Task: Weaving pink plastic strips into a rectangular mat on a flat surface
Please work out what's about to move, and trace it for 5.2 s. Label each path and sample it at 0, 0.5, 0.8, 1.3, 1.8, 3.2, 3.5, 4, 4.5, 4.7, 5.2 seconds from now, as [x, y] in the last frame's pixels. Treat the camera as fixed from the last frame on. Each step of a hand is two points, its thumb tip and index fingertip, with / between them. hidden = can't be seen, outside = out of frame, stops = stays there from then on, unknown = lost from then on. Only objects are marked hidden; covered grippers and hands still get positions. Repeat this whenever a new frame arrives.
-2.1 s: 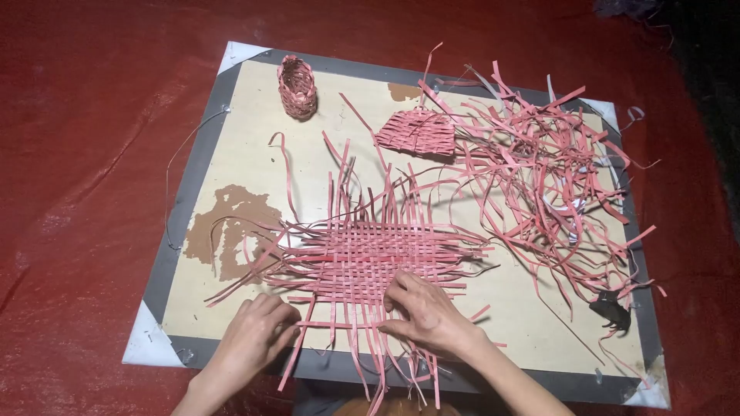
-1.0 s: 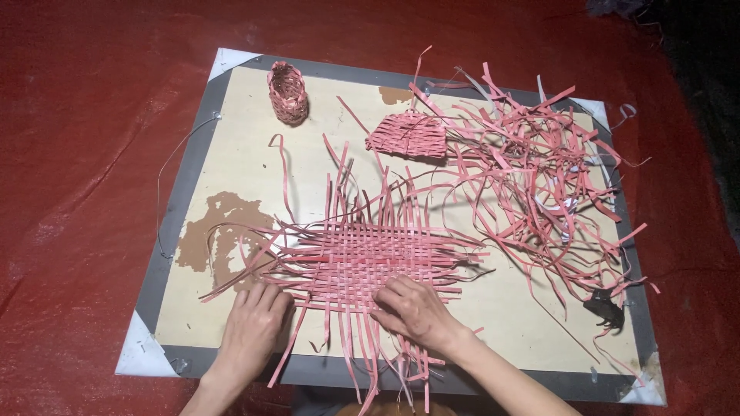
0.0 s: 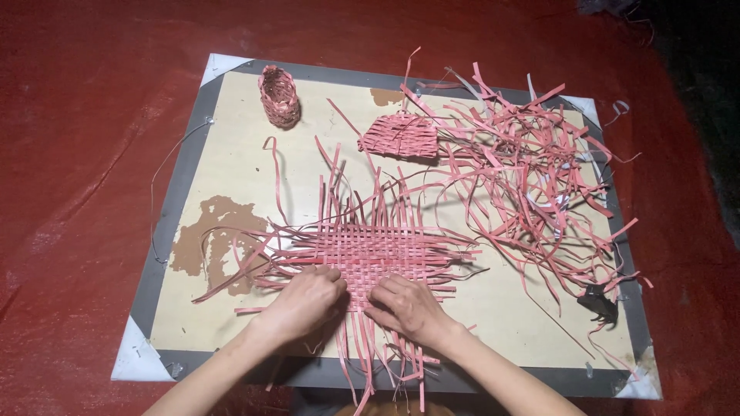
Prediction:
pink woven mat with loose strip ends: [362, 269] [366, 267] [374, 265] [372, 267] [371, 267] [355, 268] [357, 267] [364, 275] [370, 286] [373, 299] [374, 286]
left hand: [329, 302]/[333, 298] [321, 290]/[332, 299] [334, 297]/[332, 297] [338, 295]/[331, 300] [325, 299]/[333, 301] [300, 327]/[296, 310] [310, 315]/[300, 291] [279, 335]/[276, 318] [281, 322]/[296, 315] [280, 316]/[302, 315] [238, 265]/[255, 247]
right hand: [363, 309]/[375, 303] [383, 300]/[379, 296] [412, 318]/[415, 300] [409, 315]/[412, 308] [407, 315]/[412, 306] [391, 298]/[385, 280] [374, 305]/[363, 262] [448, 303]/[443, 302] [445, 335]/[431, 328] [442, 362]/[432, 356] [428, 363]/[423, 343]

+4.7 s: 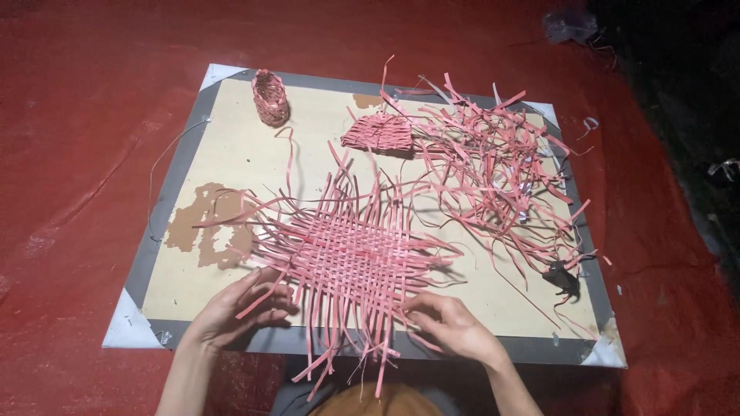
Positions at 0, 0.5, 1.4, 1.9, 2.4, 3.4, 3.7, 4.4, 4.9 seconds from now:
pink woven mat with loose strip ends: [348, 260] [347, 244] [338, 242] [336, 246] [344, 249] [338, 245] [337, 246] [335, 245] [337, 250]
left hand: [262, 271]/[284, 277] [225, 221]/[242, 216] [278, 273]/[276, 260] [342, 330]/[300, 272] [317, 283]/[308, 257] [320, 270]/[293, 244] [322, 268]/[293, 245] [311, 256]/[281, 226] [326, 266]/[295, 237]
right hand: [411, 315]/[402, 312] [395, 307]/[392, 294] [346, 245]/[337, 231] [346, 223]/[322, 206] [347, 226]/[333, 211] [332, 224]/[315, 203] [327, 217]/[323, 205] [323, 223]/[315, 198] [318, 221]/[311, 201]

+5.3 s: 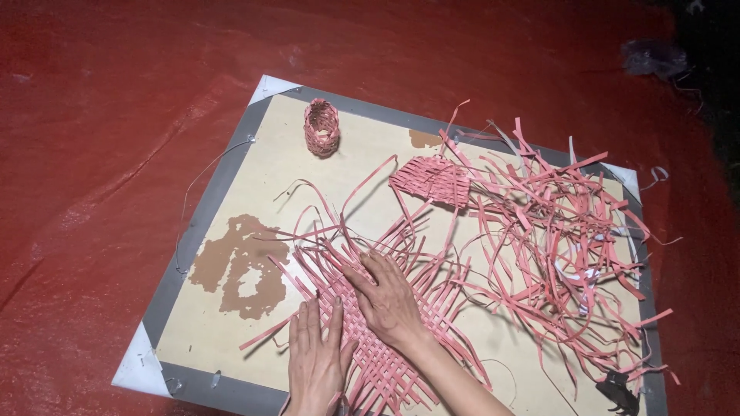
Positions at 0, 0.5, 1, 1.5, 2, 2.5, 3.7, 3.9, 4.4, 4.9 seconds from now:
pink woven mat with loose strip ends: [370, 320] [371, 318] [371, 316] [382, 320] [375, 318] [379, 349] [378, 311] stops
left hand: [355, 339]/[337, 300] [357, 339]/[335, 299] [356, 340]/[336, 301] [360, 337]/[336, 297] [358, 337]/[333, 299] [267, 388]/[264, 341] [367, 279]/[383, 256] [364, 276]/[382, 255] [357, 279]/[382, 260] [360, 278]/[379, 265]
right hand: [358, 290]/[343, 266] [359, 288]/[350, 264] [359, 288]/[352, 269] [371, 287]/[363, 265] [367, 288]/[361, 263] [497, 310]/[484, 288] [383, 317]/[411, 283] stops

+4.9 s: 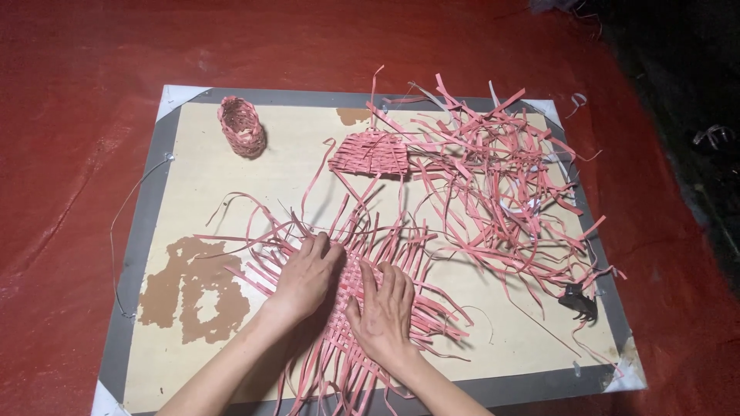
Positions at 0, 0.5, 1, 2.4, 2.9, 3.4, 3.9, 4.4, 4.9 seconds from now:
pink woven mat with loose strip ends: [348, 295] [345, 295] [353, 325] [358, 299] [361, 306] [361, 306] [364, 303] stops
left hand: [320, 269]/[336, 250] [319, 268]/[338, 251] [281, 289]/[295, 246] [349, 304]/[345, 264] [334, 324]/[361, 295] [329, 338]/[343, 314] [371, 353]/[359, 310] [363, 332]/[359, 309] [360, 326]/[355, 305]
right hand: [353, 298]/[366, 261] [353, 297]/[365, 262] [543, 329]/[533, 295] [373, 314]/[395, 277] [469, 322]/[464, 277] [442, 371]/[431, 349] [401, 353]/[407, 341] [400, 345]/[403, 325] [398, 342]/[410, 342]

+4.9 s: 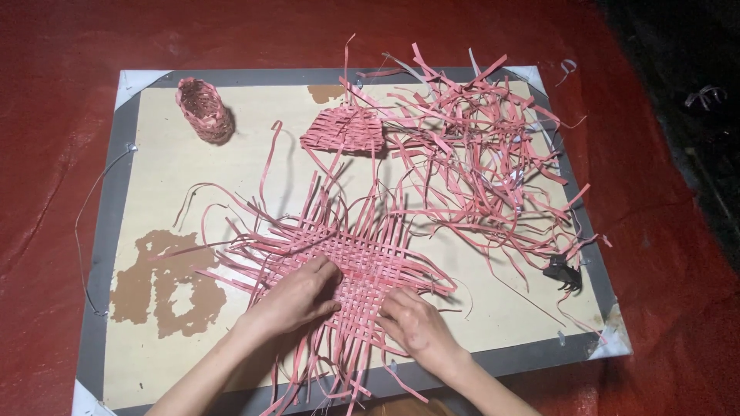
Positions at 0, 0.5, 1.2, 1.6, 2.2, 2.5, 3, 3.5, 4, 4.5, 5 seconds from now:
left hand: [338, 308]/[333, 286] [339, 299]/[335, 280] [345, 305]/[338, 276] [344, 296]/[338, 275] [344, 310]/[340, 276] [347, 304]/[342, 274] [337, 288]/[344, 280] [323, 310]/[318, 306] [320, 316]/[327, 293] [330, 315]/[327, 291] [328, 308]/[326, 292]
right hand: [376, 321]/[389, 320] [378, 319]/[390, 320] [377, 311]/[381, 298] [380, 307]/[383, 298] [372, 318]/[379, 292] [370, 315]/[377, 296] [378, 313]/[376, 296] [386, 337]/[384, 321] [377, 331]/[380, 317] [368, 324]/[376, 308] [366, 317]/[376, 307]

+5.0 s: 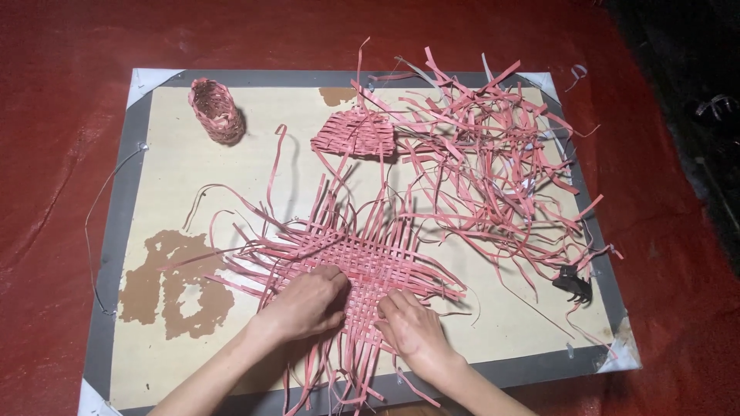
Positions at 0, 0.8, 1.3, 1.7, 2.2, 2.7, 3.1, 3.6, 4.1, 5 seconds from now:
left hand: [337, 312]/[335, 296] [341, 319]/[338, 293] [345, 321]/[339, 292] [346, 317]/[340, 289] [337, 337]/[342, 287] [334, 332]/[340, 291] [329, 312]/[344, 292] [253, 306]/[247, 311] [274, 308]/[262, 303] [273, 310]/[263, 300]
right hand: [375, 323]/[385, 312] [377, 325]/[384, 311] [376, 333]/[385, 314] [377, 327]/[385, 314] [367, 344]/[383, 311] [371, 337]/[380, 308] [384, 319]/[388, 322] [377, 320]/[376, 311] [333, 330]/[344, 309] [337, 325]/[342, 315]

